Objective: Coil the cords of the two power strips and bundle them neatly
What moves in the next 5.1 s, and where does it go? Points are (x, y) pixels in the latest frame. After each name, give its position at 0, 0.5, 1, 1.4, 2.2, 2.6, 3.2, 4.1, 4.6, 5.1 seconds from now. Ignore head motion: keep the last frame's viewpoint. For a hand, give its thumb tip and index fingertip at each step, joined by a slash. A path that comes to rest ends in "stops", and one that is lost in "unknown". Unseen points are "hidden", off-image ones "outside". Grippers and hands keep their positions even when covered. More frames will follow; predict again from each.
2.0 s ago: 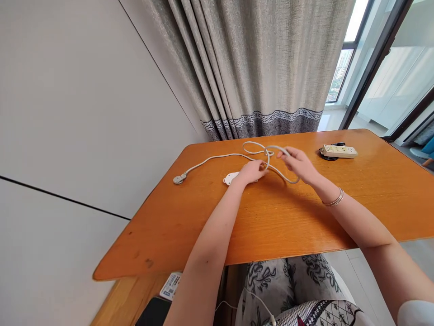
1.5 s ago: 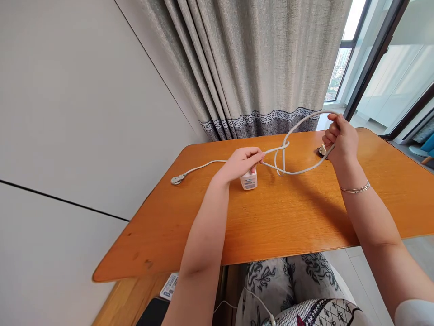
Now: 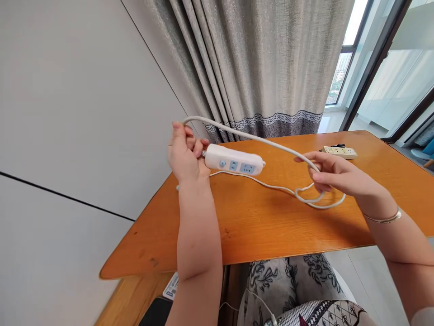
white power strip with blue sockets and white cord: (234, 161) (221, 150) (213, 152) (235, 159) (240, 154) (249, 166) (275, 187) (278, 182) (272, 174) (255, 160)
left hand: (169, 113)/(190, 136) (153, 124)/(172, 145) (163, 141)/(169, 148) (198, 115)/(204, 134) (188, 117)/(196, 133) (238, 123)/(237, 141) (281, 149)/(281, 166) (255, 136)/(258, 149) (233, 128)/(241, 142) (211, 125)/(224, 135)
right hand: (310, 176)/(295, 164) (381, 162)/(378, 148) unknown

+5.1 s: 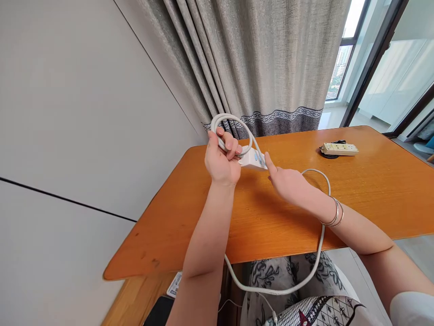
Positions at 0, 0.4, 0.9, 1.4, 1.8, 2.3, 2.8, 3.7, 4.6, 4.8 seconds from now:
white power strip with blue sockets and white cord: (253, 159) (245, 155) (255, 153) (270, 189) (267, 201) (274, 197) (270, 180) (254, 171) (249, 159) (251, 161)
left hand: (205, 124)/(219, 134) (194, 123)/(216, 134) (257, 136)/(253, 145) (272, 146)/(274, 167) (283, 161)/(279, 177) (266, 140)/(270, 166) (227, 132)/(237, 141) (196, 120)/(217, 134) (221, 127)/(232, 140) (236, 133)/(240, 143)
right hand: (275, 176)/(265, 155) (265, 198)/(257, 178) (274, 183)/(261, 173) (277, 157)/(274, 144) (283, 165)/(290, 177) (291, 140)/(286, 162) (283, 149)/(281, 143) (282, 150)/(276, 142) (259, 183)/(258, 174) (257, 188)/(257, 179)

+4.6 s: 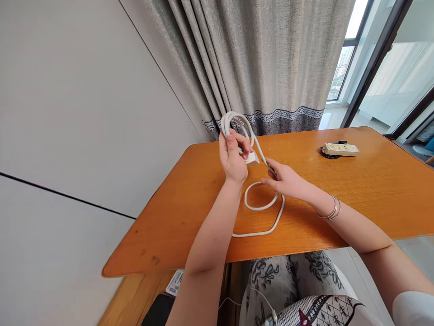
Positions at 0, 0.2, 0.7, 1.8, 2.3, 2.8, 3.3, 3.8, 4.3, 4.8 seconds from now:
white power strip with blue sockets and white cord: (251, 158) (254, 159) (259, 162) (262, 205) (266, 203) (266, 205) (264, 182) (243, 162) (263, 153) (268, 191)
left hand: (224, 125)/(235, 138) (239, 131)/(243, 141) (271, 152)/(261, 153) (268, 137)/(270, 163) (278, 141)/(282, 162) (282, 145)/(280, 163) (214, 120)/(222, 135) (192, 119)/(217, 133) (264, 134)/(262, 146) (287, 167)/(279, 180)
right hand: (261, 181)/(260, 172) (258, 186)/(259, 178) (260, 180)/(263, 168) (288, 138)/(282, 157) (288, 132)/(293, 159) (287, 134)/(292, 158) (277, 154)/(273, 159) (287, 169)/(277, 154) (273, 171)/(269, 171) (278, 169)/(283, 162)

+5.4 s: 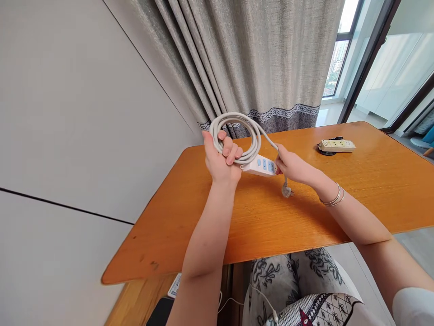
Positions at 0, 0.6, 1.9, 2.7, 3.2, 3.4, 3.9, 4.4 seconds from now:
white power strip with blue sockets and white cord: (260, 166) (244, 159) (269, 191) (260, 175) (270, 162) (277, 147) (279, 150) (279, 157)
left hand: (197, 124)/(221, 139) (265, 149)/(259, 152) (272, 140)/(270, 141) (222, 126)/(226, 139) (255, 140)/(251, 147) (267, 144)/(267, 146) (263, 140)/(272, 148) (264, 140)/(274, 155)
right hand: (277, 162)/(270, 148) (279, 189)/(273, 184) (273, 136)/(275, 144) (259, 193)/(259, 181) (276, 165)/(269, 147) (282, 138)/(282, 113) (277, 146)/(278, 132) (277, 155)/(275, 139)

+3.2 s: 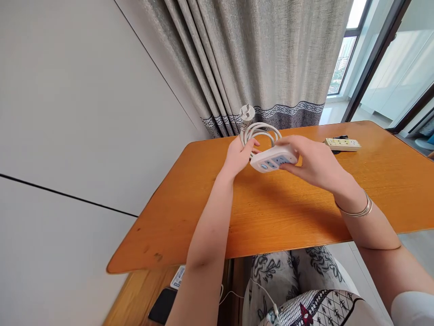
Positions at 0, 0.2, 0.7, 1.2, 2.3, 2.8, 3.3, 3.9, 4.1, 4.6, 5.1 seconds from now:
white power strip with blue sockets and white cord: (274, 158) (282, 143) (283, 147) (283, 154) (284, 151) (282, 152) (280, 156) (319, 179) (366, 174) (378, 172) (376, 174)
left hand: (259, 135)/(255, 143) (272, 140)/(272, 143) (267, 136)/(276, 145) (269, 136)/(277, 152) (264, 132)/(277, 142) (266, 139)/(267, 139) (275, 143)/(273, 144) (302, 165)/(300, 163) (309, 178)/(310, 177) (295, 189)/(297, 186) (293, 192)/(296, 189)
right hand: (281, 161)/(274, 143) (287, 134)/(288, 109) (281, 143)/(283, 128) (281, 152)/(279, 136) (282, 148)/(282, 130) (280, 150)/(282, 130) (279, 151)/(282, 138) (322, 172)/(319, 171) (370, 171)/(367, 169) (380, 168)/(382, 169) (385, 170)/(401, 170)

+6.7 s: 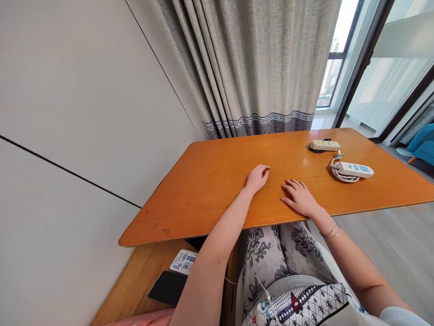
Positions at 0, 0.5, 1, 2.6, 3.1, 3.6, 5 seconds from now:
white power strip with blue sockets and white cord: (354, 170) (354, 170) (354, 170) hidden (315, 179) (314, 167) (368, 166)
left hand: (267, 171)/(271, 169) (271, 189)/(269, 182) (275, 192)/(271, 183) (273, 198)/(274, 193) (289, 201)/(294, 197) (283, 190)/(273, 171) (224, 179)/(223, 176)

